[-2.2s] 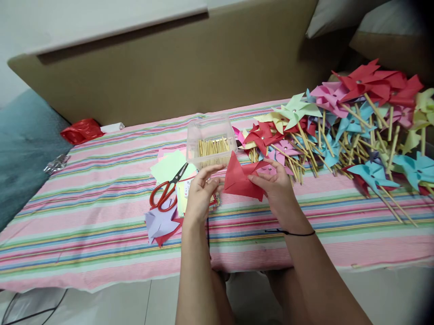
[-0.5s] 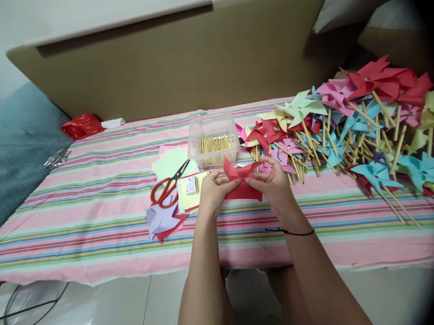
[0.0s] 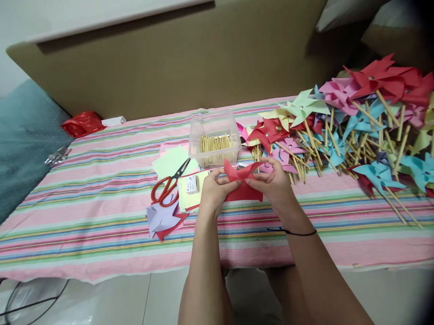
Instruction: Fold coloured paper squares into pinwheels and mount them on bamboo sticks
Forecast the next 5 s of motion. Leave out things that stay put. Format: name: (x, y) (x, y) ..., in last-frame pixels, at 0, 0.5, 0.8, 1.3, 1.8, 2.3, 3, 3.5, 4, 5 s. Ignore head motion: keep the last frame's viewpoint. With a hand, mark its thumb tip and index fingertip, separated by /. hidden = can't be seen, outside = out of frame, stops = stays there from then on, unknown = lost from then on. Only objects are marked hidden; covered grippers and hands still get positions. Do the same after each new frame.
red paper pinwheel: (243, 181) (240, 180) (242, 180) (242, 189) (234, 173) (240, 174) (240, 175) (240, 187) (235, 182) (235, 177)
left hand: (247, 180)/(236, 172) (242, 177)/(224, 171) (244, 178)/(223, 171) (240, 188)/(227, 172) (230, 169)/(210, 167) (239, 171)/(216, 167) (239, 175)/(219, 167) (241, 185)/(224, 169) (236, 181)/(216, 169) (233, 175)/(212, 170)
right hand: (245, 178)/(260, 161) (245, 175)/(257, 159) (244, 177)/(258, 159) (242, 186)/(251, 167) (250, 168)/(260, 158) (244, 171)/(262, 155) (243, 174)/(261, 158) (240, 187)/(250, 162) (239, 180)/(251, 161) (247, 171)/(250, 169)

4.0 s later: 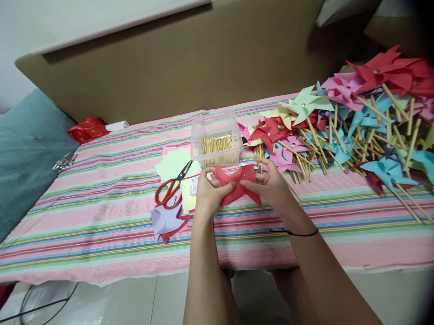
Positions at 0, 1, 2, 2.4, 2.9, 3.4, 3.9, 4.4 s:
right hand: (241, 181)/(254, 161) (249, 172)/(253, 169) (252, 173)/(247, 169) (246, 178)/(239, 177) (245, 178)/(258, 169) (245, 181)/(255, 162) (245, 181)/(255, 161) (249, 178)/(251, 176)

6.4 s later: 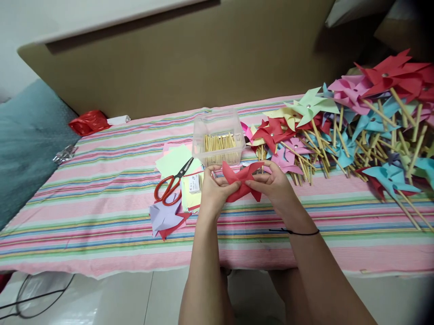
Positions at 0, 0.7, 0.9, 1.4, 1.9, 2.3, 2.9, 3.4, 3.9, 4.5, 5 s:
red paper pinwheel: (242, 181) (208, 174) (210, 175) (210, 177) (212, 177) (213, 177) (217, 175) (225, 179) (233, 177) (225, 170) (203, 168)
small metal thumbtack: hidden hidden hidden hidden hidden hidden hidden (251, 192) (263, 175) (267, 172) (229, 186)
left hand: (244, 180)/(221, 170) (208, 174)/(189, 171) (209, 175)/(191, 171) (208, 177)/(191, 173) (210, 176)/(193, 172) (212, 176)/(193, 171) (216, 174)/(196, 169) (226, 177)/(205, 169) (233, 177)/(211, 169) (226, 170)/(203, 166) (204, 170)/(184, 169)
right hand: (245, 180)/(256, 165) (252, 169)/(248, 173) (249, 172)/(244, 176) (246, 172)/(244, 178) (246, 171)/(243, 177) (246, 170)/(243, 177) (257, 185)/(253, 190) (253, 196)/(251, 195) (264, 175)/(265, 178) (269, 171)/(268, 173) (231, 187)/(228, 186)

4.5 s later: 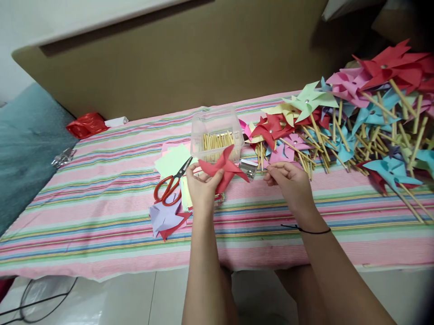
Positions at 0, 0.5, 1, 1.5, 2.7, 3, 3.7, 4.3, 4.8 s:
red paper pinwheel: (224, 168) (202, 167) (213, 170) (230, 172) (233, 174) (232, 174) (235, 175) stops
small metal thumbtack: (267, 169) (229, 184) (243, 168) (238, 174) (240, 175) (239, 175) (238, 176) hidden hidden
left hand: (225, 168)/(201, 165) (203, 168)/(183, 168) (213, 171)/(191, 169) (235, 172)/(211, 166) (240, 173)/(215, 164) (238, 174)/(214, 165) (239, 175)/(214, 166) (239, 176)/(216, 165) (241, 179)/(217, 164)
right hand: (268, 167)/(268, 170) (231, 185)/(228, 185) (243, 170)/(242, 170) (241, 175)/(240, 173) (240, 176)/(240, 174) (240, 176)/(242, 176) (238, 176)/(253, 164) stops

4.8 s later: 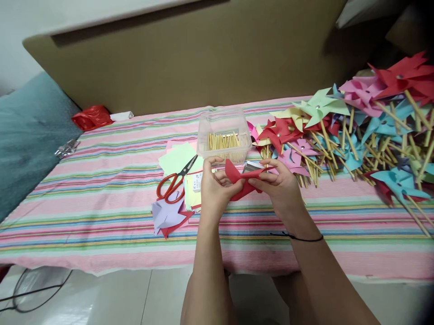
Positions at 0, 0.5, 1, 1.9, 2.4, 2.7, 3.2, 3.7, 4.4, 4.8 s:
red paper pinwheel: (245, 178) (245, 177) (246, 176) (183, 170) (180, 171) (181, 171) (212, 172) (223, 177) (221, 178) (219, 178)
bamboo stick: hidden hidden hidden hidden hidden (224, 140) (243, 164) (239, 175) (243, 179) (242, 180)
left hand: (249, 180)/(225, 164) (248, 179)/(225, 163) (251, 180)/(230, 163) (181, 169)/(170, 168) (179, 170)/(169, 168) (179, 170)/(171, 166) (214, 167)/(203, 152) (225, 168)/(214, 156) (222, 169)/(201, 150) (221, 169)/(198, 150)
right hand: (248, 180)/(261, 165) (249, 179)/(263, 157) (250, 179)/(264, 163) (220, 138)/(223, 137) (220, 149)/(224, 147) (217, 136)/(218, 136) (247, 176)/(242, 173) (255, 182)/(249, 188) (259, 186)/(256, 189) (259, 185)/(253, 194)

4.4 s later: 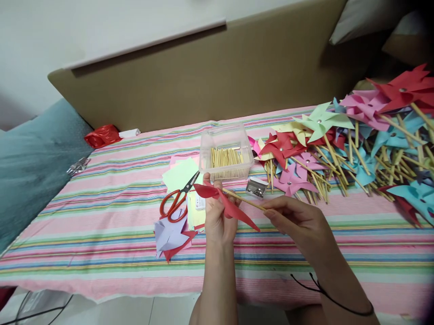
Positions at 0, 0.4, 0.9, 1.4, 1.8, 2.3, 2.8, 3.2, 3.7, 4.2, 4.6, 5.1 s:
red paper pinwheel: (224, 201) (222, 202) (219, 202) (229, 201) (233, 201) (233, 201) (232, 201) (233, 200) (240, 199) (246, 197) (258, 197) (254, 196)
bamboo stick: (247, 201) (246, 203) (291, 185) (266, 202) (254, 203) (255, 205) (254, 205) (253, 204) (258, 196) (282, 189) (282, 194) (278, 191)
left hand: (224, 193)/(204, 171) (223, 194)/(201, 171) (216, 191)/(204, 174) (226, 191)/(214, 172) (235, 196)/(213, 171) (235, 195)/(215, 173) (233, 195)/(211, 171) (234, 196)/(213, 172) (239, 198)/(218, 176) (252, 196)/(229, 177) (265, 201)/(237, 179) (254, 197)/(234, 183)
right hand: (264, 210)/(261, 213) (264, 210)/(258, 218) (278, 195)/(271, 189) (265, 205)/(264, 200) (260, 204)/(250, 206) (260, 203)/(251, 211) (259, 203)/(251, 213) (258, 205)/(249, 211) (266, 201)/(258, 206) (279, 193)/(267, 193) (263, 198)/(267, 197) (267, 195)/(265, 192)

